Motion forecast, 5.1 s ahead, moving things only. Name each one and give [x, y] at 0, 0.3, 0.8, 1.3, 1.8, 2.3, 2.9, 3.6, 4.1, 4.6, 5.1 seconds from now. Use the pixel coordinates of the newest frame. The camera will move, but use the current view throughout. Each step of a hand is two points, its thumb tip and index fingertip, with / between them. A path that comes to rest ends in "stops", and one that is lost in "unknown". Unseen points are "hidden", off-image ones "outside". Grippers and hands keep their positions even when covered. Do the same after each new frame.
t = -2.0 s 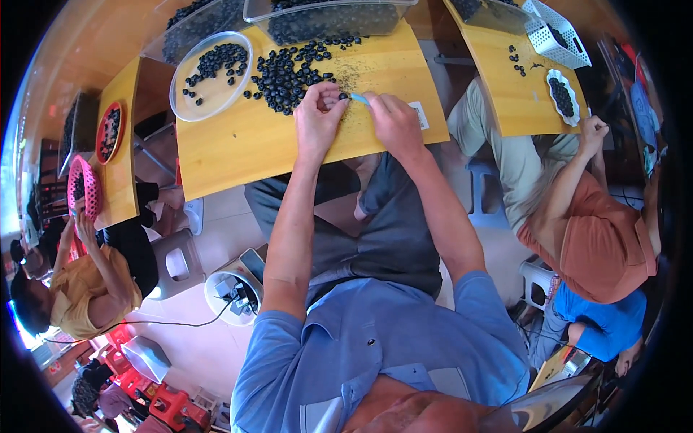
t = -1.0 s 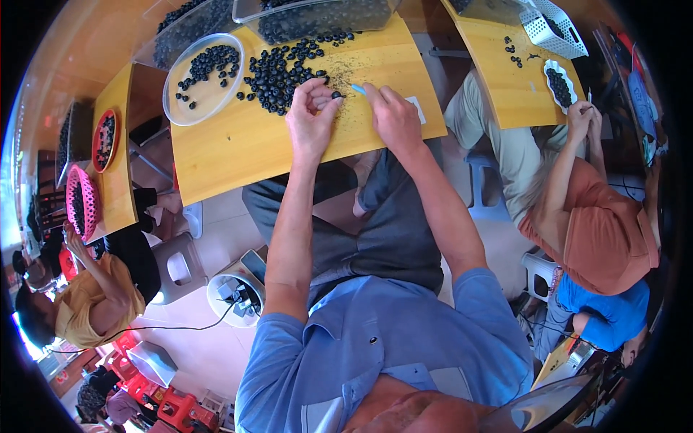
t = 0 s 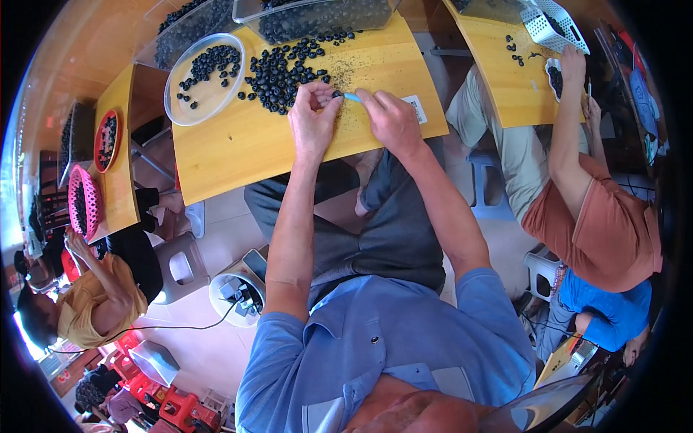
black bean: [337, 94] [326, 89] [223, 74] hidden hidden hidden hidden hidden hidden hidden hidden
black bean: hidden hidden hidden hidden hidden [319, 95] [333, 94] stops
left hand: [340, 98]/[326, 87] [330, 95]/[324, 86] [224, 74]/[219, 67] [284, 114]/[275, 108] [286, 114]/[280, 111] [325, 99]/[322, 89] [334, 100]/[329, 91] [337, 102]/[327, 84] [337, 101]/[322, 81] [335, 101]/[333, 90] [337, 99]/[329, 90]

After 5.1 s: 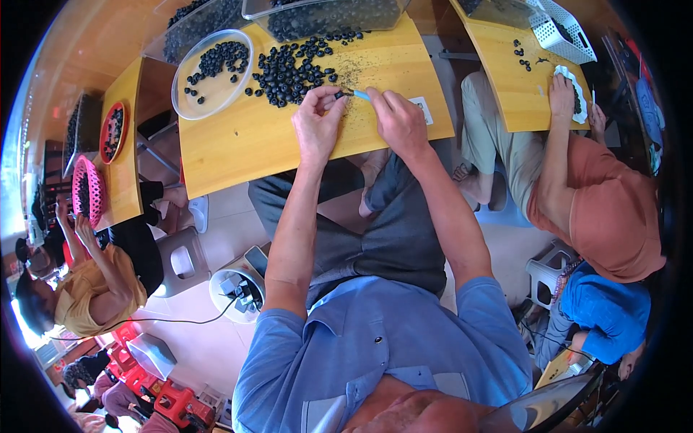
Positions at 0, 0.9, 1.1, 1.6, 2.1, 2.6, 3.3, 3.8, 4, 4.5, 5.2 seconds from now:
left hand: [344, 99]/[336, 89] [345, 99]/[334, 85] [344, 100]/[335, 85] [345, 102]/[332, 88] [342, 99]/[340, 90] [240, 83]/[233, 78] [313, 109]/[308, 99] [315, 116]/[316, 109] [313, 118]/[315, 110] [312, 120]/[314, 107] [319, 111]/[317, 104]

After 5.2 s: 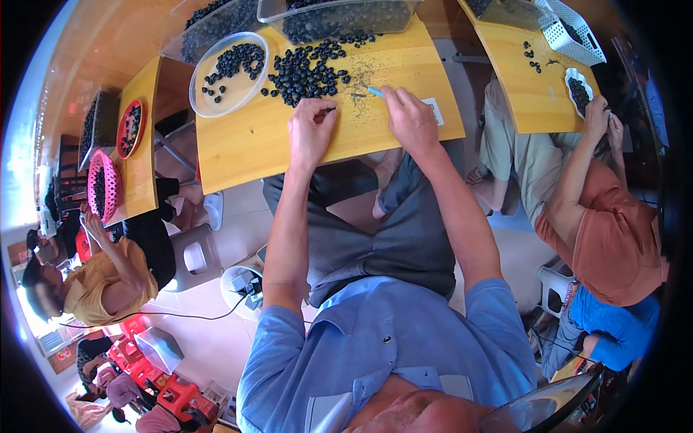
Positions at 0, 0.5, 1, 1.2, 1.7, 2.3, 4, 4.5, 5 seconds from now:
black bean: [329, 109] [328, 112] [356, 94] [357, 96] [360, 98] [350, 94] [359, 96] stops
left hand: [333, 112]/[332, 104] [330, 115]/[326, 107] [359, 99]/[352, 88] [361, 100]/[351, 86] [362, 104]/[353, 85] [353, 100]/[346, 88] [361, 100]/[351, 85] [361, 100]/[350, 86] [358, 100]/[350, 91]

